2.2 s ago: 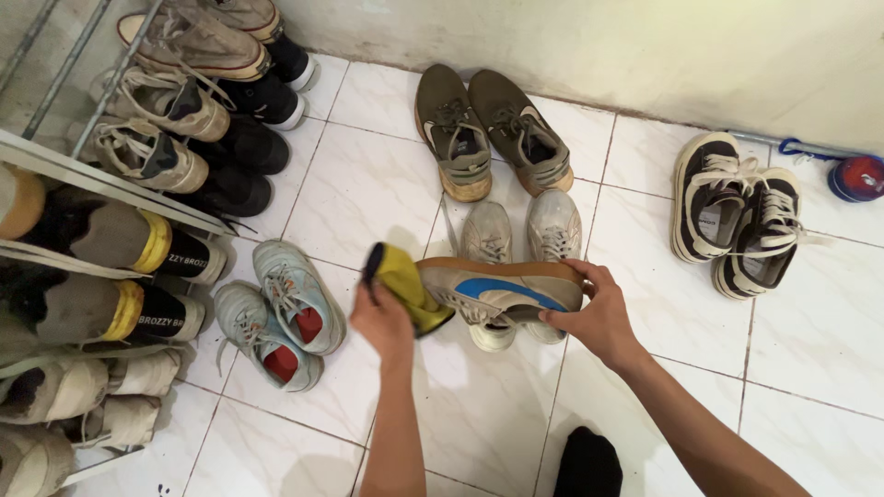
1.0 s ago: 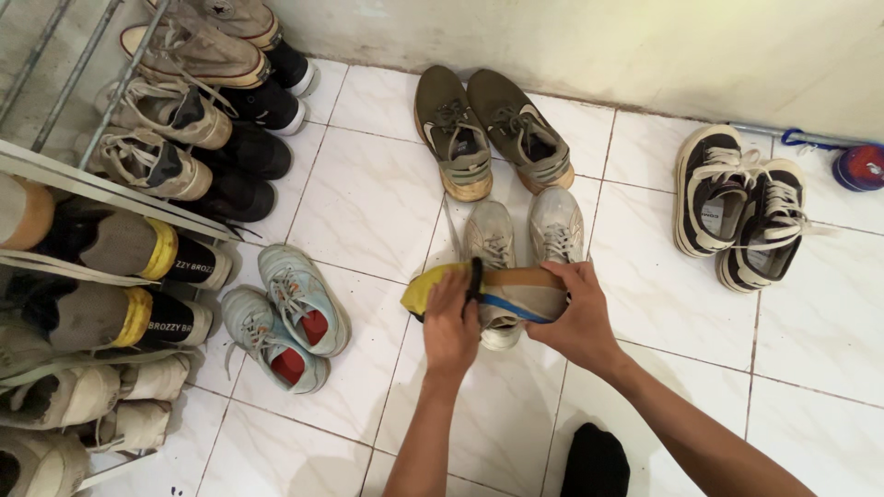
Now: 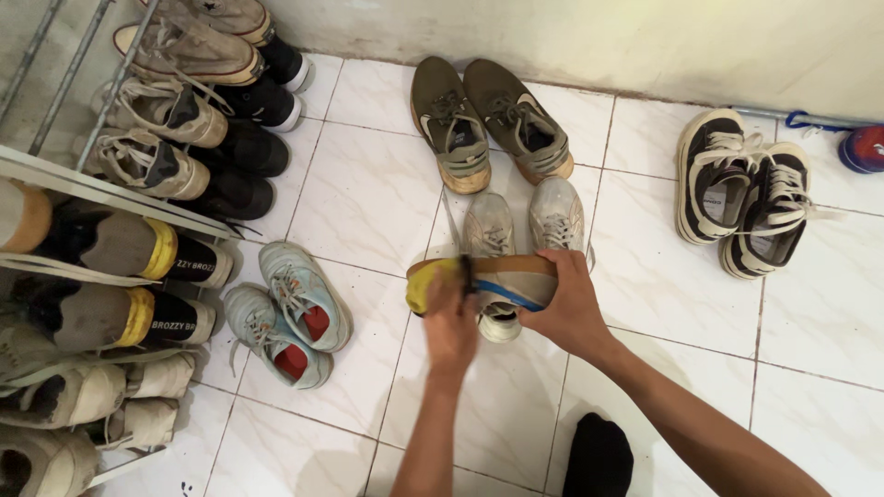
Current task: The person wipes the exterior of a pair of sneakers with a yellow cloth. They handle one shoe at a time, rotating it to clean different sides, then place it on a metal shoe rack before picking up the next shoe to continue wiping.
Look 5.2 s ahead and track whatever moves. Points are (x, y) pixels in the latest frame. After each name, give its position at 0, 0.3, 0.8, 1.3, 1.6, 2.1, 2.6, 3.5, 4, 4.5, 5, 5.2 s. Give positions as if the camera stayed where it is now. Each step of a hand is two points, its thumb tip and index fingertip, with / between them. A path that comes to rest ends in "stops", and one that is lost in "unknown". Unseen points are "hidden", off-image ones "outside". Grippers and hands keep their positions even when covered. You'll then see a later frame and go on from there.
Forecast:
beige sneaker with blue stripe: (490, 284) (481, 277) (508, 284) (505, 273) (501, 284) (492, 290) (491, 288) (481, 286) (484, 293) (475, 284) (479, 291) (483, 290)
yellow cloth with dark edge: (434, 284) (470, 282) (437, 283) (462, 281) (437, 280) (441, 282) (440, 287) (460, 294) (426, 309) (454, 290) (424, 306) (415, 279)
left hand: (470, 297)/(459, 274) (540, 302)/(545, 274) (427, 286)/(422, 256) (517, 310)/(521, 276) (436, 293)/(438, 261) (480, 283)/(469, 260) (475, 299)/(474, 267) (547, 299)/(546, 273) (404, 287)/(393, 267) (539, 309)/(536, 278) (396, 280)/(384, 264) (448, 288)/(432, 261)
right hand: (523, 311)/(541, 252) (531, 299)/(545, 241) (550, 308)/(562, 253) (556, 300)/(569, 254) (548, 307)/(562, 252) (530, 314)/(536, 255) (538, 314)/(542, 256) (545, 299)/(544, 270) (532, 317)/(538, 262) (538, 312)/(540, 266) (523, 317)/(536, 260) (525, 316)/(537, 261)

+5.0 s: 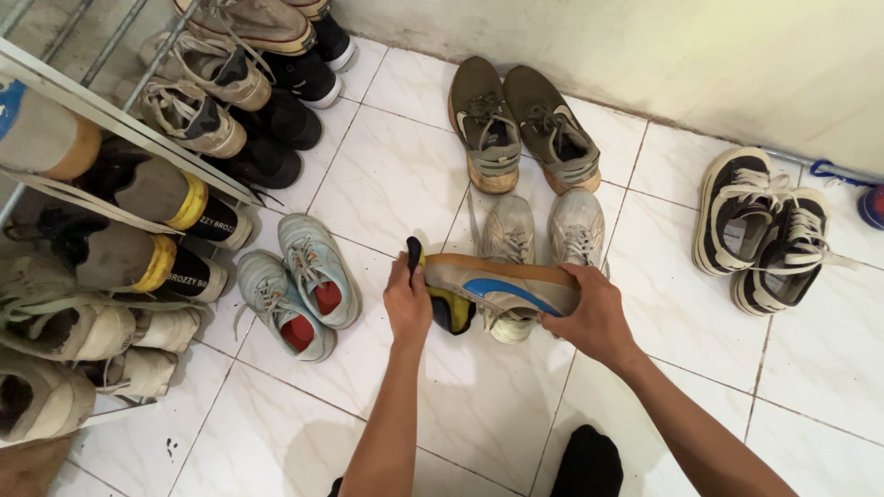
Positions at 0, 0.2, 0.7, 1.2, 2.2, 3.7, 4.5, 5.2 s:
beige sneaker with blue stripe: (500, 286) (503, 286) (526, 291) (521, 288) (495, 289) (489, 291) (497, 291) (485, 288)
yellow cloth with dark edge: (439, 295) (435, 267) (456, 277) (453, 272) (431, 285) (426, 274) (437, 283) (466, 293)
left hand: (416, 265)/(406, 249) (466, 280)/(455, 252) (508, 300)/(509, 268) (506, 288)/(498, 261) (435, 275)/(420, 260) (449, 275)/(437, 252) (478, 289)/(469, 260) (520, 318)/(519, 283)
right hand: (541, 317)/(561, 263) (542, 317)/(560, 265) (541, 321)/(556, 270) (540, 317)/(558, 266) (526, 317)/(543, 262) (518, 318)/(536, 266) (519, 320)/(537, 266) (522, 325)/(538, 265)

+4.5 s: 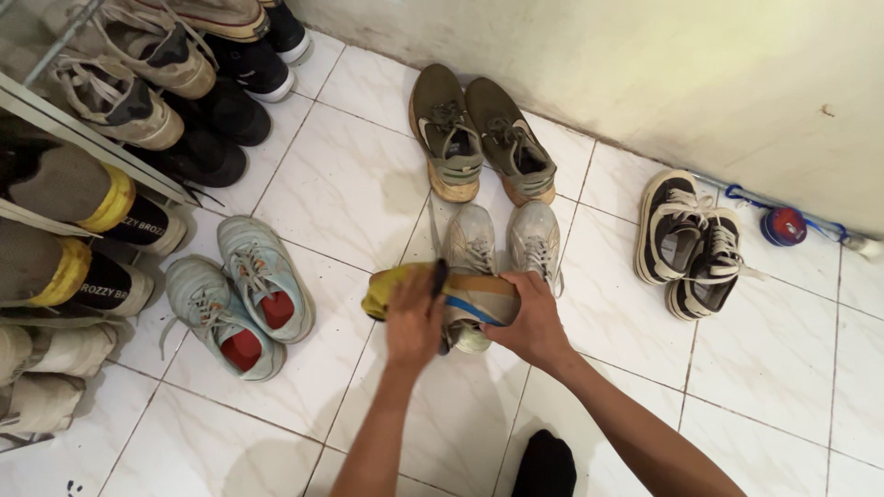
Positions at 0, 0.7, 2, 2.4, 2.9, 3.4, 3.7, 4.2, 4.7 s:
beige sneaker with blue stripe: (463, 300) (451, 296) (454, 291) (469, 294) (468, 293) (463, 281) (481, 285) (479, 286) (470, 287)
yellow cloth with dark edge: (401, 291) (431, 302) (402, 295) (421, 294) (406, 287) (435, 290) (421, 288) (415, 286) (411, 284)
left hand: (442, 297)/(433, 268) (484, 326)/(484, 291) (391, 273)/(381, 257) (483, 304)/(471, 275) (430, 282)/(420, 256) (501, 310)/(505, 276) (467, 292)/(463, 260) (470, 287)/(455, 257) (433, 285)/(420, 258)
right hand: (484, 328)/(502, 274) (487, 332)/(503, 273) (485, 333)/(501, 267) (486, 325)/(511, 265) (492, 326)/(509, 261) (490, 311)/(504, 252) (482, 323)/(500, 253) (477, 321)/(494, 253) (477, 325)/(494, 249)

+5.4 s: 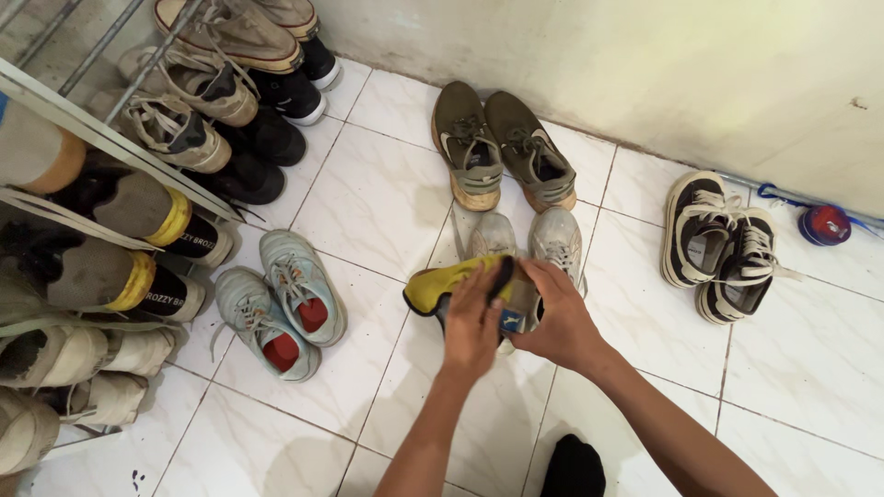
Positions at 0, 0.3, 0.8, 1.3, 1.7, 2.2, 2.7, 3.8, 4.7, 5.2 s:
beige sneaker with blue stripe: (508, 294) (488, 287) (457, 284) (451, 272) (457, 275) (450, 258) (459, 265) (469, 257) (473, 270) (478, 252)
yellow cloth with dark edge: (450, 286) (445, 301) (421, 266) (380, 275) (394, 266) (421, 253) (413, 254) (409, 251) (452, 280) (443, 248)
left hand: (494, 301)/(494, 271) (442, 287)/(442, 273) (415, 272)/(429, 262) (442, 292)/(421, 258) (454, 257)/(448, 244) (451, 308)/(456, 268) (454, 238)/(450, 237) (462, 238)/(461, 222) (450, 225)/(449, 229) (489, 281)/(496, 245)
right hand: (509, 331)/(523, 262) (500, 324)/(523, 257) (482, 313)/(474, 254) (453, 303)/(452, 241) (450, 314)/(463, 257) (462, 287)/(464, 237) (456, 294)/(465, 252) (464, 288)/(472, 236) (473, 303)/(478, 242) (490, 283)/(506, 235)

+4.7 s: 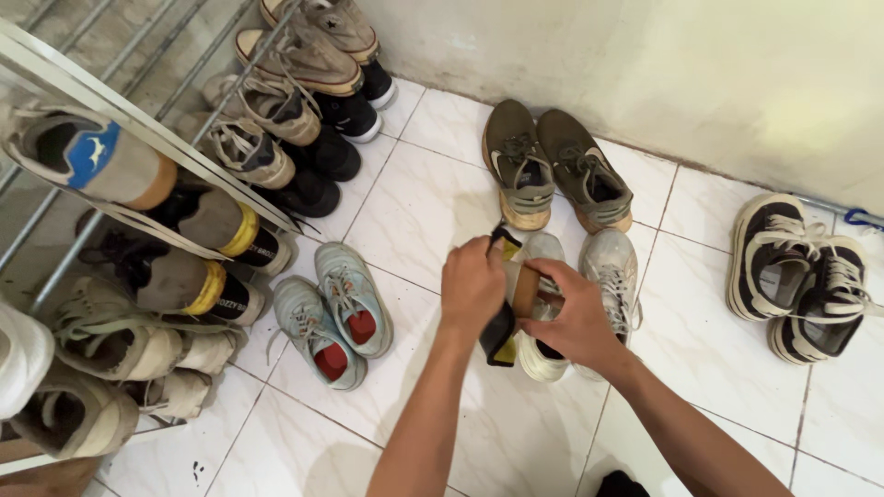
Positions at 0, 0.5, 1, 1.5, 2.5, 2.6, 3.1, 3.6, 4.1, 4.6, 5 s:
beige sneaker with blue stripe: (519, 289) (524, 270) (530, 301) (523, 311) (535, 315) (545, 318) (537, 311) (535, 308) (530, 308) stops
yellow cloth with dark edge: (497, 297) (490, 265) (473, 291) (415, 312) (454, 302) (474, 310) (468, 304) (464, 302) (427, 313) (430, 306) (434, 312)
left hand: (497, 242)/(496, 245) (535, 300)/(544, 265) (458, 272)/(456, 280) (434, 301)/(428, 297) (488, 317)/(477, 294) (528, 326)/(515, 298) (503, 322)/(499, 306) (489, 303)/(481, 317) (394, 269)/(382, 274) (413, 290)/(407, 289) (423, 288)/(416, 311)
right hand: (518, 322)/(525, 261) (535, 302)/(555, 254) (550, 339)/(559, 261) (552, 335)/(577, 275) (566, 359)/(565, 291) (559, 350)/(560, 285) (569, 352)/(572, 285) (570, 351)/(574, 285) stops

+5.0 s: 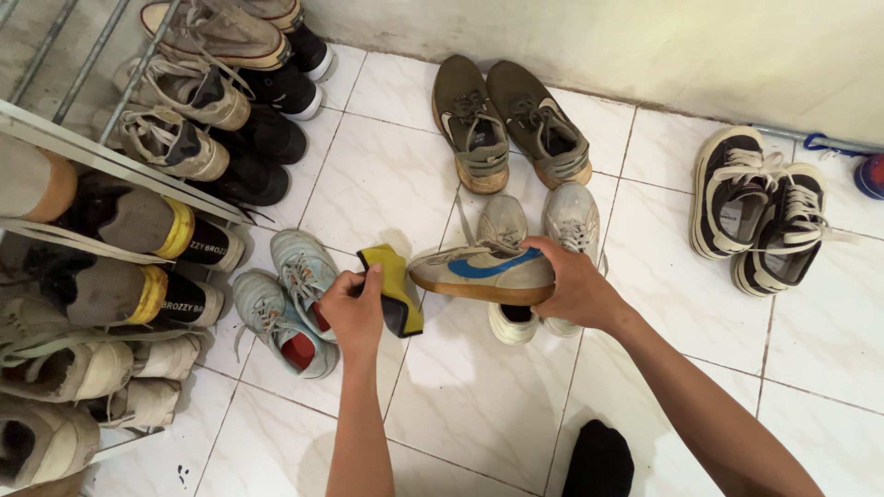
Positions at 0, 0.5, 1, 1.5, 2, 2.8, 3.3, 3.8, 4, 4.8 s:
beige sneaker with blue stripe: (483, 272) (514, 285) (489, 285) (510, 283) (503, 285) (488, 278) (488, 284) (484, 277) (498, 280) (495, 273)
yellow cloth with dark edge: (391, 290) (450, 287) (418, 282) (443, 285) (436, 289) (469, 289) (411, 284) (465, 291) (430, 284) (441, 281)
left hand: (375, 267)/(372, 291) (514, 308)/(506, 284) (450, 304)/(441, 276) (492, 309)/(490, 276) (491, 300)/(477, 289) (535, 314)/(538, 283) (441, 294)/(431, 270) (530, 316)/(529, 283) (476, 305)/(465, 271) (502, 289)/(492, 259)

